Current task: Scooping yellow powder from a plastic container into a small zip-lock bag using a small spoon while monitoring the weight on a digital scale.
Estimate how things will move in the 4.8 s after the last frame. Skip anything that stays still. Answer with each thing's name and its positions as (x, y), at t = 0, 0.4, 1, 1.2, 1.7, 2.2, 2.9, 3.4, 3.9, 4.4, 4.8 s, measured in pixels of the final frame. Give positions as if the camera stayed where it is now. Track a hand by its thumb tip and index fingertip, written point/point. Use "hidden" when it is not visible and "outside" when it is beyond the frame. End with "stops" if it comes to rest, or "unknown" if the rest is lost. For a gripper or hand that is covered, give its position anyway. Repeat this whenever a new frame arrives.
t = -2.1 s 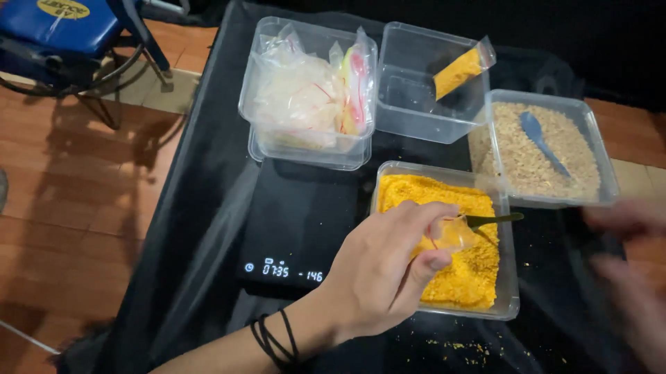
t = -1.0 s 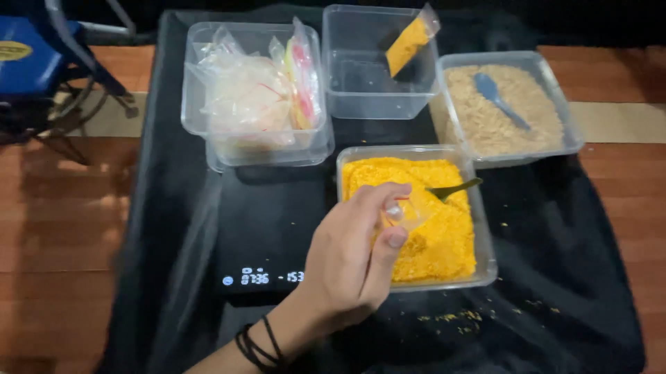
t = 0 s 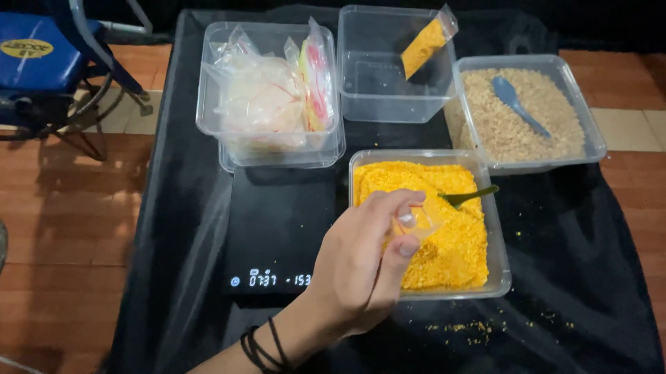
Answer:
green plastic spoon: (465, 196) (465, 196) (476, 182) (447, 183) (501, 185) (511, 196) (526, 214) (490, 214) (501, 213) (480, 213) (490, 184)
left hand: (408, 237)/(419, 203) (415, 245)/(427, 212) (400, 238)/(415, 203) (401, 237)/(415, 209) (414, 247)/(414, 210) stops
right hand: (530, 230)/(531, 216) (531, 241)/(537, 211) (474, 184)/(455, 169) (455, 199)/(439, 188) (510, 184)/(490, 188) (463, 218)/(453, 216) (541, 212)/(515, 223) (474, 218)/(464, 232) (491, 203)/(493, 222) (490, 205)/(467, 224) (527, 174)/(486, 191)

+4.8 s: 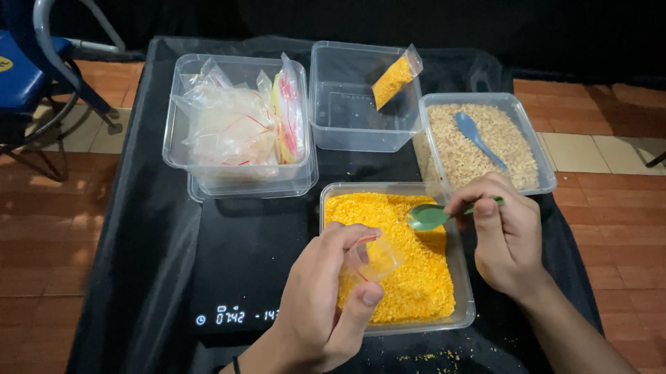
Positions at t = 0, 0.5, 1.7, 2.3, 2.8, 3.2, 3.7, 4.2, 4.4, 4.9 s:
small clear zip-lock bag: (370, 260) (370, 260) (386, 264) (386, 268) (378, 258) (376, 261) (382, 264) (379, 261) (378, 259) (382, 257)
green plastic spoon: (450, 212) (444, 212) (455, 230) (487, 238) (443, 239) (428, 246) (465, 237) (445, 227) (440, 229) (452, 225)
left hand: (374, 281)/(375, 238) (376, 280)/(376, 240) (398, 284)/(388, 246) (403, 281)/(389, 250) (382, 273)/(384, 240) (386, 276)/(386, 243) (398, 278)/(388, 251) (392, 276)/(383, 241) stops
right hand: (483, 201)/(449, 216) (476, 194)/(443, 209) (489, 219)/(453, 235) (561, 248)/(493, 245) (498, 242)/(445, 245) (470, 237)/(425, 246) (530, 255)/(472, 244) (487, 214)/(449, 227) (483, 214)/(442, 228) (501, 212)/(454, 221)

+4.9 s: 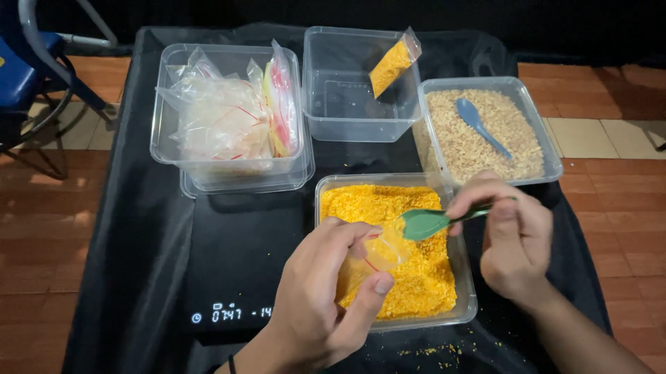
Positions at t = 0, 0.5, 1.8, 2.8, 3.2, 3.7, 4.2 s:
green plastic spoon: (450, 218) (473, 228) (451, 219) (468, 219) (459, 221) (466, 246) (434, 223)
right hand: (500, 204)/(451, 214) (551, 266)/(479, 242) (499, 219)/(456, 223) (509, 215)/(470, 225) (493, 199)/(456, 220) (551, 297)/(474, 257) (472, 202)/(436, 219)

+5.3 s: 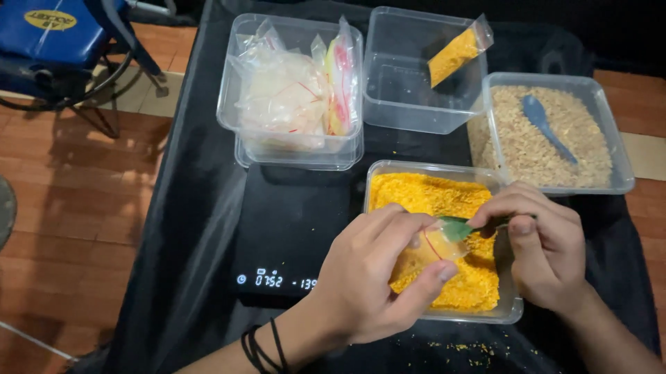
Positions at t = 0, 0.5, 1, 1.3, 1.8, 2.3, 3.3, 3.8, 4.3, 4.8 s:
green plastic spoon: (475, 225) (535, 233) (519, 214) (485, 226) (549, 224) (520, 231) (538, 221) (521, 232) (515, 222) (544, 229)
right hand: (521, 218)/(480, 223) (621, 250)/(551, 234) (581, 209)/(527, 217) (522, 213)/(488, 228) (643, 225)/(572, 222) (621, 257)/(526, 236) (614, 225)/(546, 224) (577, 224)/(521, 231) (577, 213)/(518, 218) (624, 263)/(546, 237)

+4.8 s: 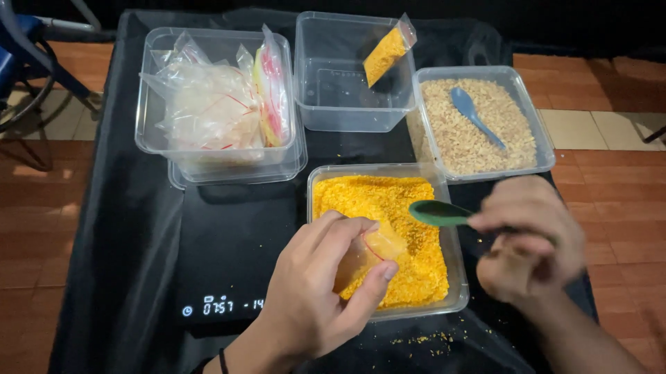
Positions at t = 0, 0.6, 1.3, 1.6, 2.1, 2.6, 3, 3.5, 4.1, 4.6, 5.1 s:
green plastic spoon: (466, 218) (442, 200) (428, 213) (440, 206) (461, 217) (433, 212) (446, 244) (431, 207) (443, 201) (470, 220) (430, 218)
right hand: (531, 244)/(472, 225) (481, 184)/(445, 196) (460, 205)/(427, 213) (481, 190)/(441, 201) (532, 241)/(467, 222) (477, 195)/(438, 207) (531, 277)/(464, 245) (465, 185)/(430, 203) (488, 186)/(445, 195) (535, 222)/(474, 222) (461, 193)/(429, 212)

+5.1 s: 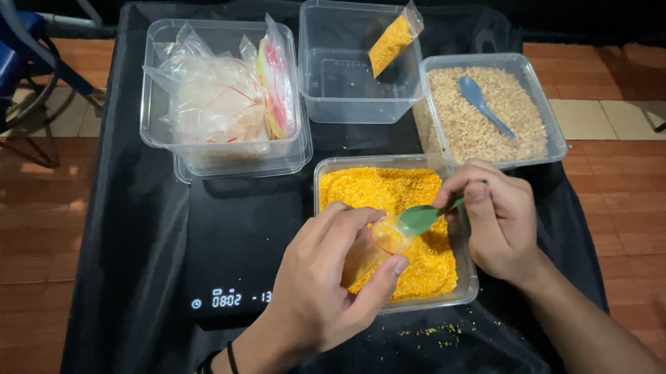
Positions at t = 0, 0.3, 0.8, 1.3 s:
green plastic spoon: (438, 212) (439, 213) (460, 222) (447, 207)
right hand: (470, 185)/(436, 205) (479, 190)/(438, 207) (545, 252)/(473, 226) (471, 172)/(444, 201)

